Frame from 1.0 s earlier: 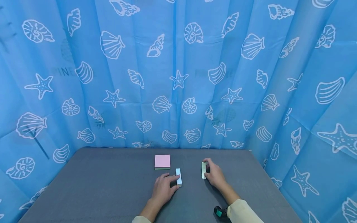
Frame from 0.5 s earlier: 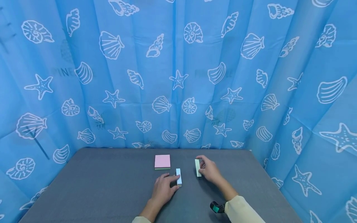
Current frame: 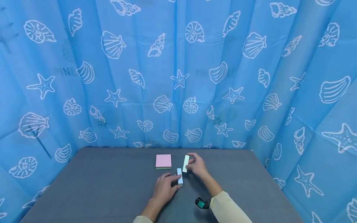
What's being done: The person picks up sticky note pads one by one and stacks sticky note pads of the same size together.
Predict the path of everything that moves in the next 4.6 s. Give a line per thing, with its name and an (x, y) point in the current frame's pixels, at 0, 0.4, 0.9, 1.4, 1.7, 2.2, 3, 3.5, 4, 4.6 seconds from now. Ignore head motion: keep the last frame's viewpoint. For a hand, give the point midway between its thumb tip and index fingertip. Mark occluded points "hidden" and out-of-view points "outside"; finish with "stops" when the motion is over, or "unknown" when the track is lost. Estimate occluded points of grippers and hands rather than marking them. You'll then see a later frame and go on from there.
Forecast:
narrow pale green sticky note pad: (186, 164) (181, 163) (180, 165) (180, 171) (180, 174) stops
right hand: (190, 161) (186, 160) (184, 163) (183, 167) (183, 170) (184, 172) (187, 173) (188, 176) (186, 175) (188, 186)

